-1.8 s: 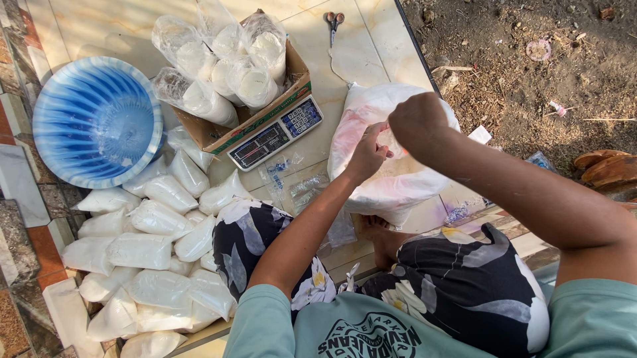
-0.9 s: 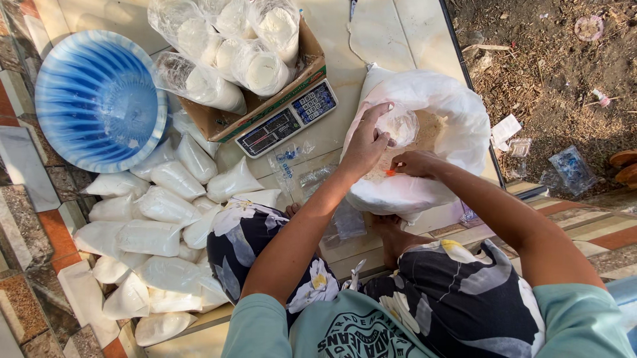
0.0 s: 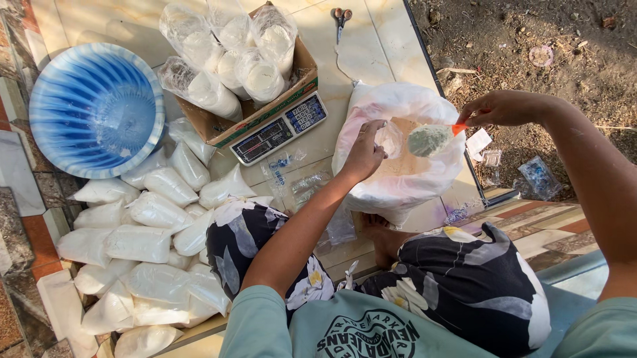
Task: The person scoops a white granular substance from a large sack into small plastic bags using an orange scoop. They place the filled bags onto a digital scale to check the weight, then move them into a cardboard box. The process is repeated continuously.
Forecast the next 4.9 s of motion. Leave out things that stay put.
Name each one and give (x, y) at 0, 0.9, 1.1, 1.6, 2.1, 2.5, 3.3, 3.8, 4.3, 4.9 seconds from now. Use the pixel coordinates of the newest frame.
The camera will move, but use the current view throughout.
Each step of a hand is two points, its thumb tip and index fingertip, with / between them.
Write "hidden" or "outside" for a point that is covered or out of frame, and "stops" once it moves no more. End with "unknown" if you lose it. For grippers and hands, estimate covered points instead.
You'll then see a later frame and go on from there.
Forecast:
orange plastic scoop: (436, 137) (413, 117) (404, 124) (375, 166) (383, 178) (409, 164) (407, 141) (407, 134) (408, 128) (371, 182)
left hand: (379, 148)/(384, 122) (375, 144)/(377, 124) (380, 144)/(381, 121) (384, 134)/(386, 111) (379, 135)/(382, 113) (381, 148)/(386, 125) (384, 154)/(384, 129) (383, 149)/(386, 126) (380, 141)/(381, 120) (380, 135)/(382, 113)
right hand: (466, 124)/(458, 124) (433, 110)/(441, 114) (423, 126)/(423, 121) (392, 164)/(391, 163) (386, 179)/(384, 177) (430, 154)/(427, 152) (439, 130)/(434, 130) (401, 140)/(402, 139) (414, 139)/(412, 135) (378, 181)/(375, 180)

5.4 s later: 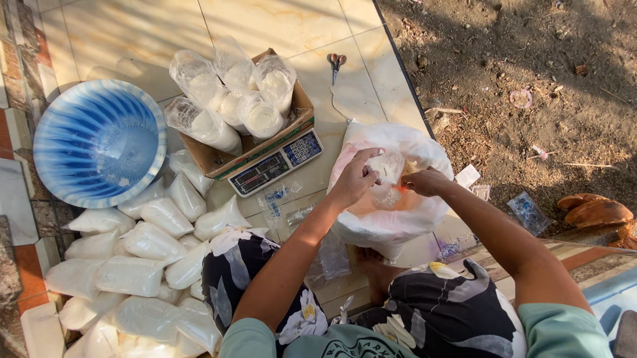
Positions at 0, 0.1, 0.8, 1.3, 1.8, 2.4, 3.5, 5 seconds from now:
orange plastic scoop: (391, 196) (399, 193) (424, 173) (394, 191) (413, 161) hidden (427, 169) (397, 165)
small clear plastic bag of white powder: (385, 168) (386, 173) (378, 180) (381, 177) (382, 174) (392, 162) (381, 178) (378, 167)
left hand: (376, 176)/(381, 153) (376, 180)/(380, 158) (372, 186)/(374, 165) (375, 188)/(377, 167) (372, 182)/(375, 163) (380, 170)/(386, 148) (372, 187)/(375, 164) (368, 174)/(372, 154)
right hand: (407, 187)/(404, 186) (417, 182)/(415, 181) (451, 153)/(444, 154) (400, 164)/(404, 163) (430, 148)/(435, 149) (375, 193)/(368, 182) (458, 155)/(450, 156) (398, 175)/(395, 170)

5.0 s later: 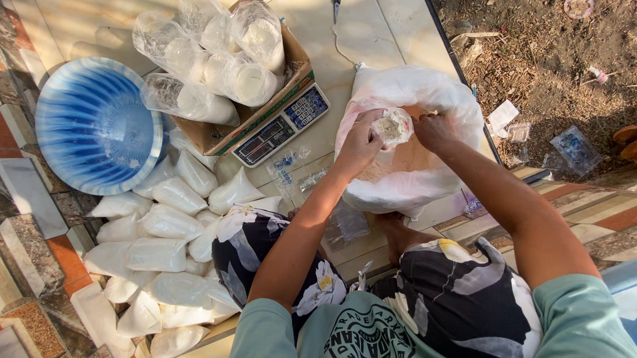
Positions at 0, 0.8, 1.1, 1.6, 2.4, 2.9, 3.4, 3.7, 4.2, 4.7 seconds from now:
orange plastic scoop: (416, 118) (424, 146) (452, 129) (415, 133) (426, 125) (420, 146) stops
small clear plastic bag of white powder: (392, 127) (397, 126) (396, 135) (398, 141) (399, 139) (396, 139) (396, 151) (397, 151) (395, 149) (410, 155)
left hand: (381, 136)/(385, 112) (385, 135)/(391, 111) (383, 143)/(391, 123) (389, 149)/(389, 124) (386, 152)/(390, 135) (383, 151)/(386, 137) (386, 151)/(378, 145) (387, 150)/(375, 145) (377, 149)/(375, 151) (391, 158)/(385, 161)
right hand: (418, 127)/(415, 122) (444, 132)/(440, 132) (477, 115)/(473, 115) (441, 122)/(436, 120) (441, 119)/(444, 119) (410, 136)/(420, 143) (415, 146)/(423, 151) (413, 149)/(421, 154) (414, 147)/(422, 153) (429, 135)/(439, 139)

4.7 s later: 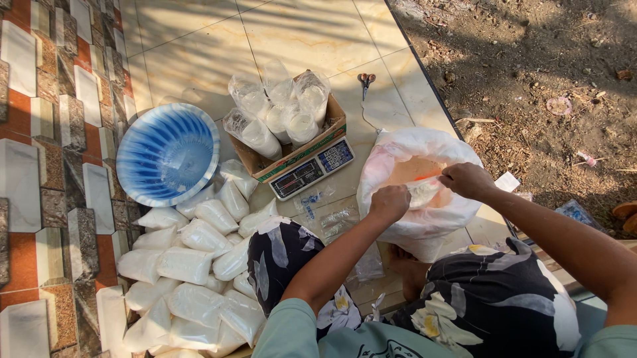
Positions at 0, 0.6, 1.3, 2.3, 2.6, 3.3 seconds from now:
small clear plastic bag of white powder: (422, 193) (422, 186) (426, 181) (432, 168) (428, 173) (421, 147)
left hand: (406, 192)/(400, 197) (408, 178)/(404, 187) (414, 182)/(411, 192) (413, 172)/(410, 185) (410, 173)/(409, 189) (401, 139)/(400, 160)
right hand: (438, 178)/(447, 183) (440, 175)/(451, 182) (441, 170)/(450, 184) (451, 158)/(461, 167) (449, 161)/(457, 168) (455, 116)/(460, 126)

